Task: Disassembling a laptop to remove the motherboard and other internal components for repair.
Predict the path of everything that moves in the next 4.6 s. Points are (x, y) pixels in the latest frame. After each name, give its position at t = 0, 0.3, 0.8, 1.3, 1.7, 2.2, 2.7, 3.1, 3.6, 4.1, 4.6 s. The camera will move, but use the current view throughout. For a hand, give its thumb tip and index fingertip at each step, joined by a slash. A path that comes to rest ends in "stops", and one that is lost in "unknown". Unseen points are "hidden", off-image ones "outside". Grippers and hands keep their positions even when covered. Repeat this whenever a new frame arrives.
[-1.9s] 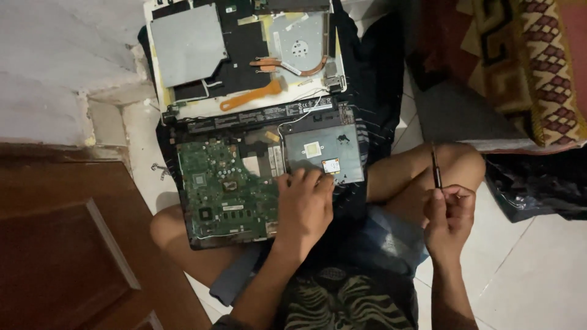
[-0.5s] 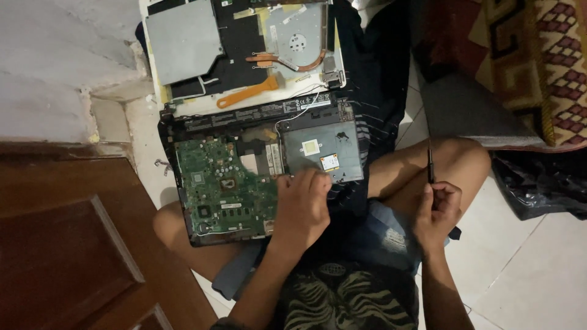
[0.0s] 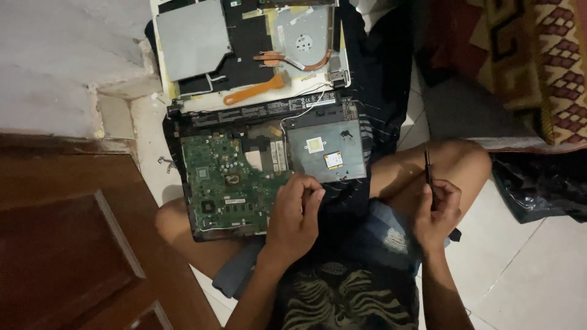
black precision screwdriver: (429, 175) (428, 175) (427, 213) (378, 249) (361, 256) (347, 259) (345, 257) (338, 257) (333, 271) (342, 276) (325, 262)
left hand: (319, 188)/(322, 195) (321, 191)/(324, 198) (322, 201)/(329, 207) (320, 222)/(327, 227) (309, 231)/(317, 233) (296, 236)/(305, 235) (281, 246)/(291, 249) (274, 248)/(283, 244) (280, 246)/(291, 245) (283, 258)/(291, 258) (268, 256)/(279, 253)
right hand: (430, 186)/(437, 183) (430, 187)/(438, 183) (418, 215)/(425, 208) (376, 255)/(381, 245) (364, 261)/(366, 254) (351, 265)/(353, 259) (352, 264)/(347, 254) (345, 263)/(349, 258) (335, 276)/(346, 271) (342, 282)/(349, 273) (334, 267)/(334, 260)

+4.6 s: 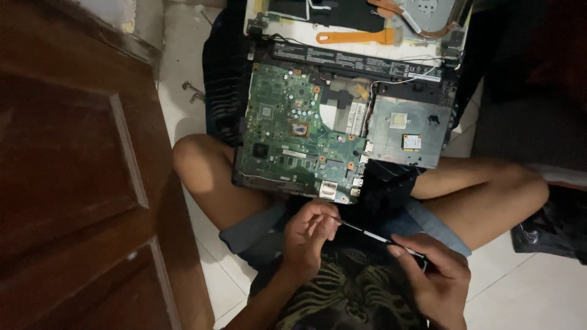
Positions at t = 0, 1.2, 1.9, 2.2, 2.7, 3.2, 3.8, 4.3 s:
black precision screwdriver: (383, 239) (387, 236) (441, 207) (467, 203) (479, 203) (477, 171) (465, 112) (476, 105)
small wireless card with white label: (412, 141) (412, 141) (412, 141) (411, 137) (411, 128) (342, 144) (417, 164) (416, 150)
left hand: (329, 218)/(337, 218) (345, 209)/(352, 210) (395, 150)/(395, 143) (409, 145)/(410, 127) (413, 131)/(412, 131) (344, 145)/(340, 146) (425, 164)/(418, 162) (421, 144)/(414, 149)
right hand: (393, 247)/(395, 240) (393, 243)/(393, 235) (454, 227)/(452, 221) (476, 222)/(477, 216) (489, 221)/(488, 216) (487, 183)/(490, 177) (469, 118)/(467, 113) (478, 113)/(479, 110)

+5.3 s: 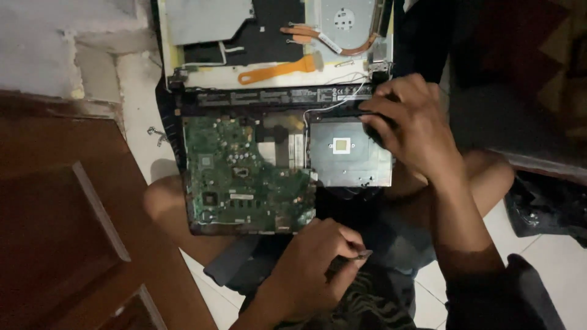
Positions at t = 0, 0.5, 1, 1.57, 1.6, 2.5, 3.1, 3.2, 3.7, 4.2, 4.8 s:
small wireless card with white label: (364, 254) (330, 276) (333, 278) (321, 265) (320, 265) (309, 228) (293, 240) (292, 240) (278, 240) (266, 242) (262, 219)
left hand: (361, 258)/(355, 260) (331, 279)/(318, 281) (331, 279)/(319, 281) (314, 268)/(308, 270) (313, 269)/(309, 269) (234, 230)/(190, 202) (287, 255)/(280, 236) (284, 252)/(280, 235) (267, 246)/(281, 243) (257, 254)/(273, 250) (256, 219)/(253, 208)
right hand: (363, 118)/(362, 105) (370, 122)/(369, 112) (363, 123)/(365, 109) (324, 268)/(318, 253) (324, 268)/(319, 255) (308, 234)/(314, 233) (300, 240)/(301, 229) (299, 245)/(299, 228) (280, 251)/(282, 232) (270, 260)/(265, 234) (264, 231)/(261, 211)

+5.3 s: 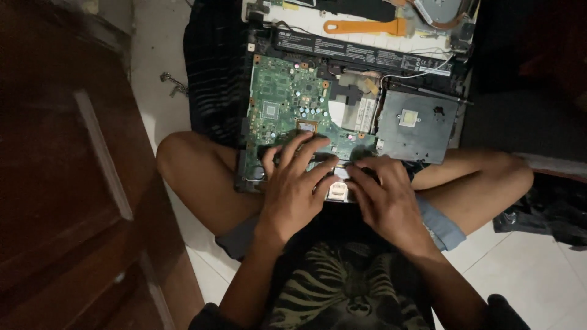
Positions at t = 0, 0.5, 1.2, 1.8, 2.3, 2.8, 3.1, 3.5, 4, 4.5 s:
black precision screwdriver: (433, 93) (433, 93) (433, 93) (433, 93) (433, 93) (433, 93) (433, 93) (433, 93) (433, 94) (425, 127)
right hand: (347, 185)/(346, 167) (351, 179)/(351, 169) (357, 176)/(355, 168) (352, 178)/(354, 165) (352, 178)/(354, 162) (353, 177)/(353, 162) (353, 177)/(353, 162) (387, 164)/(395, 146) (447, 102)/(450, 92) (448, 108)/(450, 107)

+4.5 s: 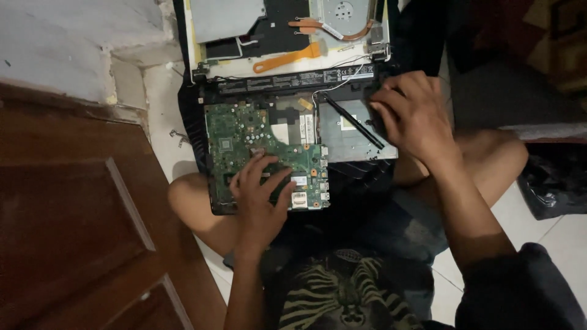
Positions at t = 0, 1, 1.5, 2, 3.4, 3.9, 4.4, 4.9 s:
black precision screwdriver: (358, 125) (365, 116) (468, 106) (471, 133) (462, 129) (458, 129) (455, 130) (453, 130)
left hand: (294, 182)/(292, 172) (295, 182)/(292, 173) (294, 179)/(293, 169) (356, 144)/(361, 143) (362, 140)/(366, 135) (379, 140)/(371, 138) (377, 122)/(373, 121) (374, 146)/(377, 123)
right hand: (373, 103)/(376, 102) (371, 126)/(379, 120) (485, 124)/(477, 128) (485, 147)/(474, 146) (477, 140)/(468, 137) (474, 141)/(464, 139) (470, 142)/(463, 138) (469, 142)/(461, 139)

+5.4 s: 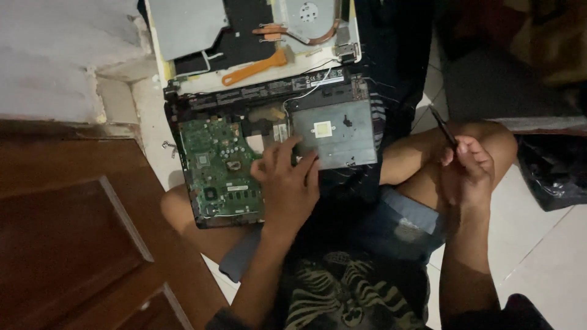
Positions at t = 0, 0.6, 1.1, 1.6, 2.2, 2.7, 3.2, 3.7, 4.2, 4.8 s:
black precision screwdriver: (446, 133) (443, 138) (380, 231) (355, 248) (339, 250) (300, 249) (310, 247) (308, 215) (264, 176) (276, 210)
left hand: (314, 162)/(316, 155) (322, 163)/(328, 161) (310, 205)/(314, 205) (296, 211)/(303, 210) (265, 235)/(275, 235) (240, 250)/(252, 246) (223, 252)/(233, 251) (206, 220)/(195, 211) (224, 166)/(203, 149) (265, 190)/(237, 149)
right hand: (461, 146)/(454, 140) (453, 155)/(450, 148) (387, 238)/(391, 229) (360, 254)/(364, 246) (345, 259)/(350, 251) (315, 257)/(314, 247) (322, 254)/(324, 244) (313, 222)/(316, 210) (276, 181)/(265, 171) (283, 222)/(271, 211)

